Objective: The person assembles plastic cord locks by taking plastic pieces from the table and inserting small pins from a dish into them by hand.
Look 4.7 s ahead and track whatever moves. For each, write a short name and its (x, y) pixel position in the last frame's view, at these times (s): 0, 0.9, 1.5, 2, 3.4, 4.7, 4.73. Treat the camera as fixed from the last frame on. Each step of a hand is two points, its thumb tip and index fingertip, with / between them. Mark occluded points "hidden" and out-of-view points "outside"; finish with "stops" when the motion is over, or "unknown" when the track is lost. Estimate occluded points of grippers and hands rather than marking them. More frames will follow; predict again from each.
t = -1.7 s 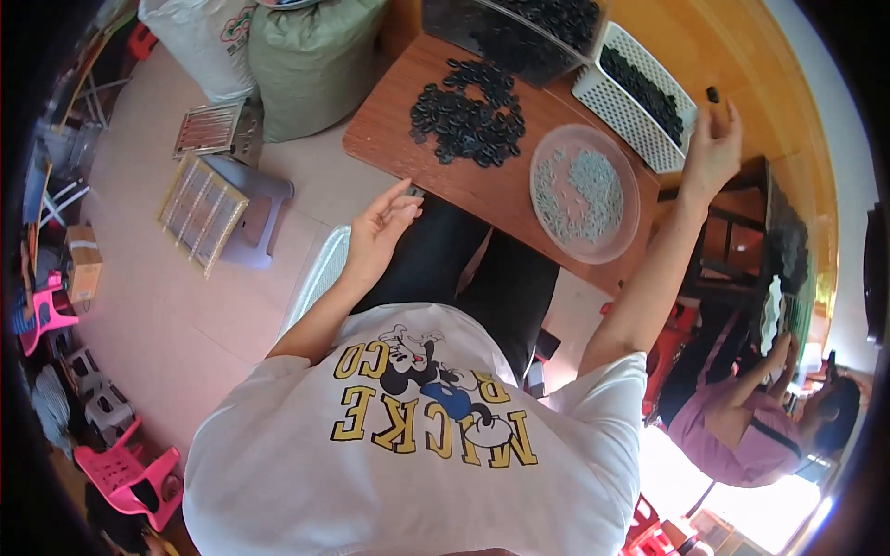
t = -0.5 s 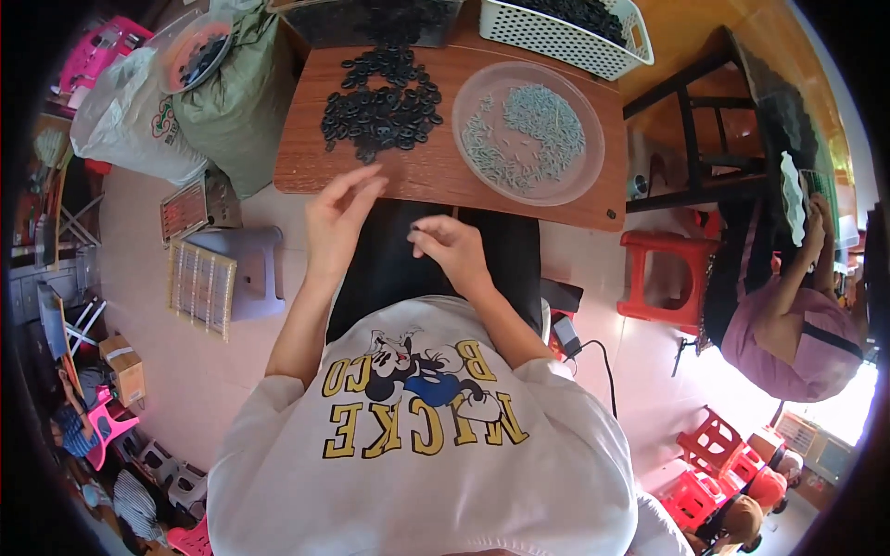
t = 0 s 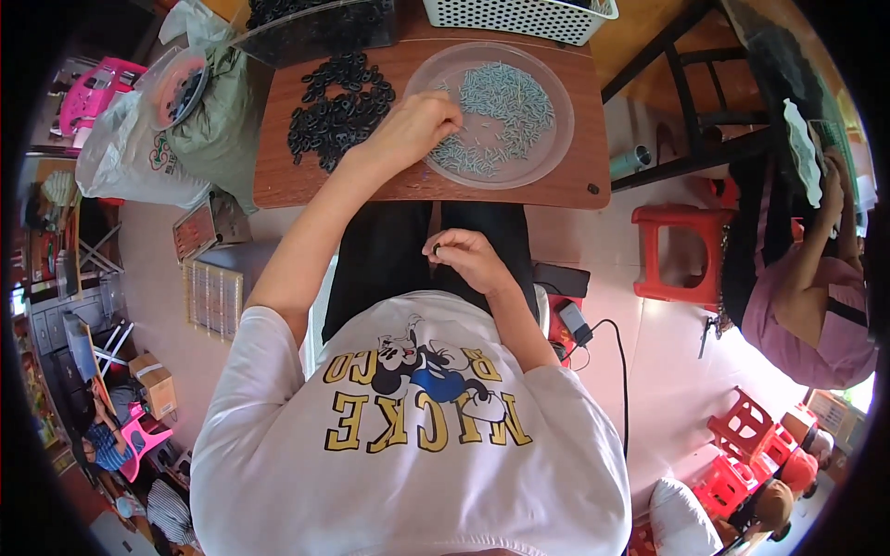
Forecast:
black plastic cord lock insert: (435, 250) (450, 219) (398, 186) (397, 198) (388, 210) (373, 186) (374, 186)
small metal pin: hidden (432, 151) (390, 194) (392, 203) hidden (371, 178) (372, 179)
black oval cord lock shell: hidden hidden hidden hidden (294, 148) (354, 170) (355, 170)
left hand: (453, 126)/(454, 121) (419, 144)/(430, 137) (371, 190)/(378, 171) (378, 202)/(383, 178) (290, 149)/(287, 148) (337, 177)/(347, 165) (339, 178)/(347, 168)
right hand: (438, 253)/(436, 251) (450, 226)/(448, 215) (404, 192)/(402, 179) (401, 206)/(403, 195) (396, 214)/(395, 205) (381, 188)/(378, 174) (380, 190)/(378, 176)

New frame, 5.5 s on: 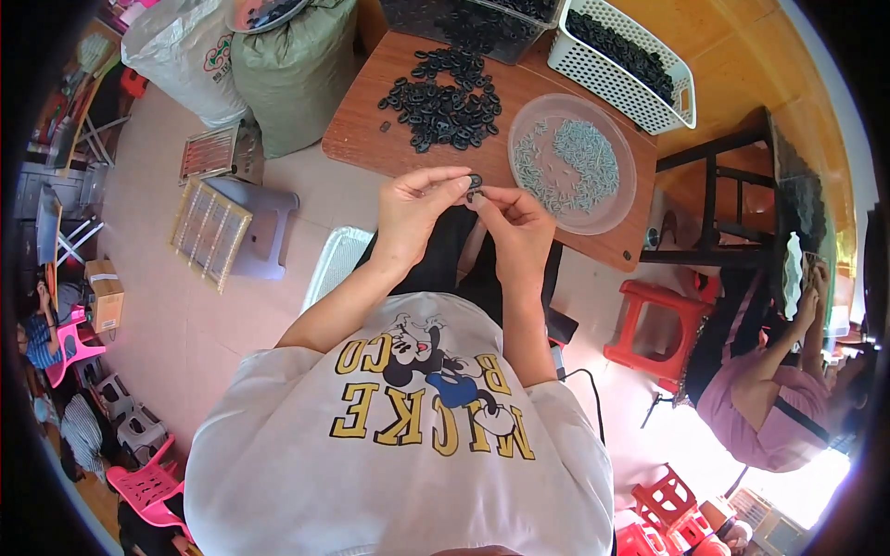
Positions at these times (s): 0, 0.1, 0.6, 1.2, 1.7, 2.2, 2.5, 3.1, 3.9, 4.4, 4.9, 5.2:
black plastic cord lock insert: (473, 195) (475, 194) (476, 190) (476, 197) (477, 200) (542, 152) (674, 50) hidden hidden hidden hidden hidden
black oval cord lock shell: (474, 181) (478, 185) (474, 187) (475, 195) (475, 198) (540, 150) (674, 48) hidden hidden hidden hidden hidden
black plastic cord lock insert: (385, 126) (385, 126) (385, 126) (385, 126) (385, 126) (385, 126) (385, 126) (431, 184) (485, 256) stops
left hand: (462, 183)/(466, 173) (464, 190)/(467, 175) (465, 206)/(472, 178) (462, 212)/(472, 184) (460, 210)/(468, 190) (438, 212)/(433, 164) (406, 217)/(407, 189) (375, 224)/(382, 214) (505, 155)/(508, 146) (549, 145)/(556, 143) (540, 140)/(545, 137) (545, 146)/(541, 141)
right hand: (480, 201)/(483, 192) (482, 200)/(488, 187) (479, 204)/(484, 174) (478, 209)/(484, 182) (479, 210)/(483, 186) (547, 167)/(555, 150) (675, 63)/(695, 57) (385, 131)/(390, 121) (484, 258)/(482, 246) stops

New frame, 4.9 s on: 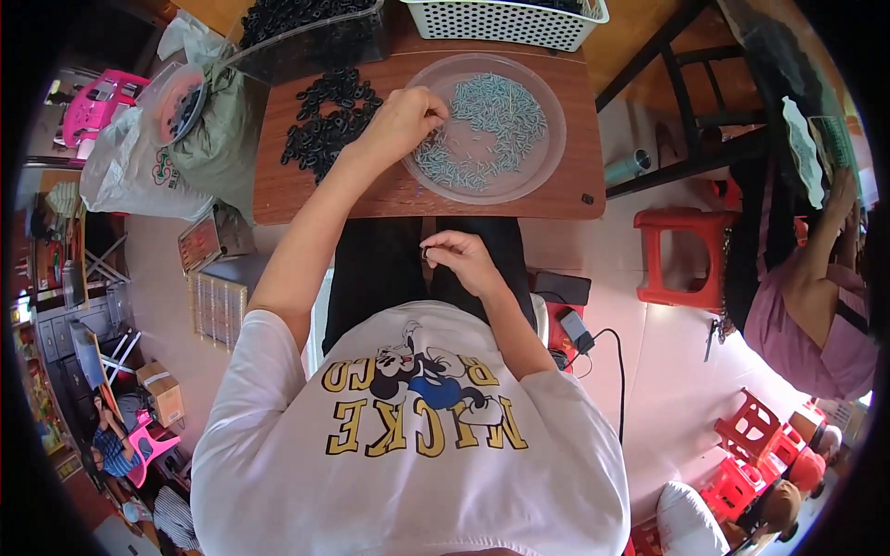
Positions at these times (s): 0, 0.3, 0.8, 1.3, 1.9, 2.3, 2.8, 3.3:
black plastic cord lock insert: (426, 253) (425, 253) (426, 253) (425, 252) (427, 254) (398, 220) (358, 227) (360, 245)
small metal pin: hidden hidden hidden hidden hidden (386, 206) (365, 226) (371, 240)
left hand: (435, 120)/(442, 113) (446, 121)/(442, 118) (442, 109)/(440, 107) (443, 127)/(445, 121) (446, 113)/(447, 110) (372, 207)/(377, 200) (350, 223)/(354, 208) (355, 232)/(360, 212)
right hand: (429, 255)/(422, 247) (429, 255)/(423, 248) (431, 256)/(425, 248) (430, 255)/(425, 248) (432, 256)/(426, 249) (410, 225)/(405, 203) (376, 228)/(375, 217) (377, 242)/(379, 231)

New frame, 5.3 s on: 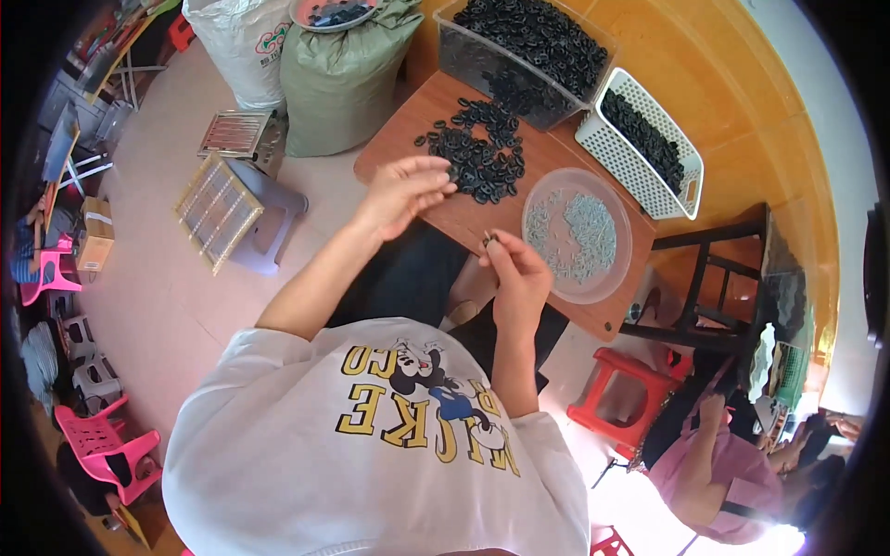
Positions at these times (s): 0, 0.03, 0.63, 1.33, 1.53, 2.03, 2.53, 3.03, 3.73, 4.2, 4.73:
black plastic cord lock insert: (488, 239) (489, 238) (492, 234) (482, 241) (480, 240) (472, 241) (472, 242) (478, 238) (474, 244) (561, 196) hidden
black oval cord lock shell: (452, 174) (457, 182) (473, 226) (475, 224) (474, 224) (478, 227) (478, 234) (477, 236) (473, 242) (560, 195) hidden
left hand: (436, 173)/(442, 162) (440, 181)/(446, 170) (464, 232)/(479, 217) (460, 224)/(470, 217) (458, 221)/(467, 217) (461, 225)/(468, 221) (464, 233)/(469, 224) (465, 250)/(474, 228) (459, 251)/(466, 232) (447, 243)/(441, 190) (407, 224)/(417, 213)
right hand: (494, 246)/(494, 236) (494, 243)/(494, 233) (494, 240)/(495, 231) (488, 246)/(490, 238) (484, 248)/(485, 241) (479, 247)/(479, 242) (480, 248)/(480, 242) (478, 253)/(484, 225) (474, 255)/(479, 234) (568, 210)/(576, 191) (588, 216)/(591, 210)

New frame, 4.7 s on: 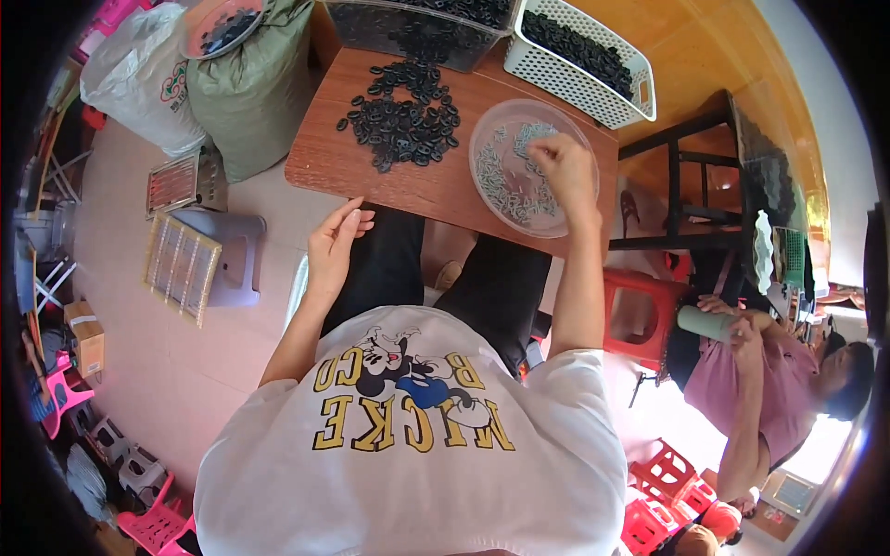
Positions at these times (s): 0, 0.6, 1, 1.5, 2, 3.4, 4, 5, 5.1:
small metal pin: hidden hidden hidden (390, 226) hidden hidden (383, 185) (415, 209) (415, 209)
black plastic cord lock insert: hidden hidden hidden hidden hidden (420, 135) (429, 176) (423, 206) (422, 206)
left hand: (354, 213)/(361, 198) (364, 219)/(373, 212) (392, 212)/(398, 201) (382, 229)/(383, 223) (375, 245)/(383, 234) (354, 224)/(358, 213) (369, 188)/(373, 181) (399, 202)/(401, 182) (399, 203)/(401, 182)
right hand: (540, 145)/(541, 138) (505, 157)/(504, 150) (470, 175)/(470, 162) (406, 227)/(391, 207) (425, 343)/(380, 352) (423, 142)/(423, 130) (438, 183)/(430, 176) (431, 213)/(430, 203) (430, 214)/(429, 204)

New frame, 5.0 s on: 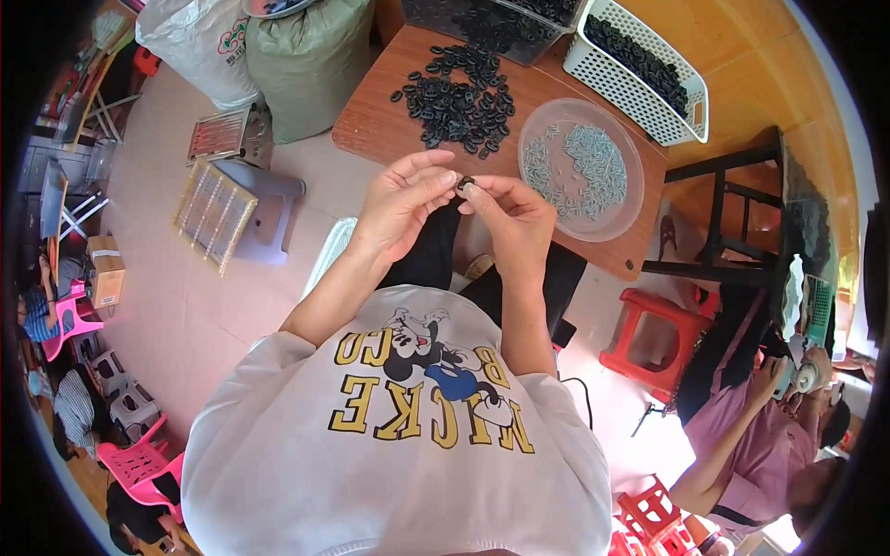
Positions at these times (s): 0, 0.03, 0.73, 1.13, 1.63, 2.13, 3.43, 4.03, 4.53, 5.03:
black plastic cord lock insert: (466, 182) (465, 182) (455, 181) (457, 194) (462, 197) (463, 181) (475, 190) (457, 187) (481, 221) (499, 229)
black oval cord lock shell: (396, 96) (396, 96) (396, 96) (396, 96) (395, 90) (425, 134) (472, 178) (458, 185) (480, 220) (498, 230)
left hand: (443, 175)/(448, 156) (442, 175)/(447, 157) (440, 181)/(441, 155) (440, 191)/(441, 161) (395, 92)/(390, 85) (415, 130)/(424, 127) (452, 176)/(459, 170) (443, 191)/(446, 175) (462, 232)/(475, 204) (483, 239)/(493, 217)
right hand: (473, 191)/(474, 181) (472, 191)/(473, 182) (458, 188)/(458, 183) (455, 201)/(457, 189) (462, 204)/(463, 191) (469, 187)/(468, 176) (476, 201)/(476, 195) (464, 203)/(465, 175) (480, 236)/(488, 203) (497, 243)/(506, 217)

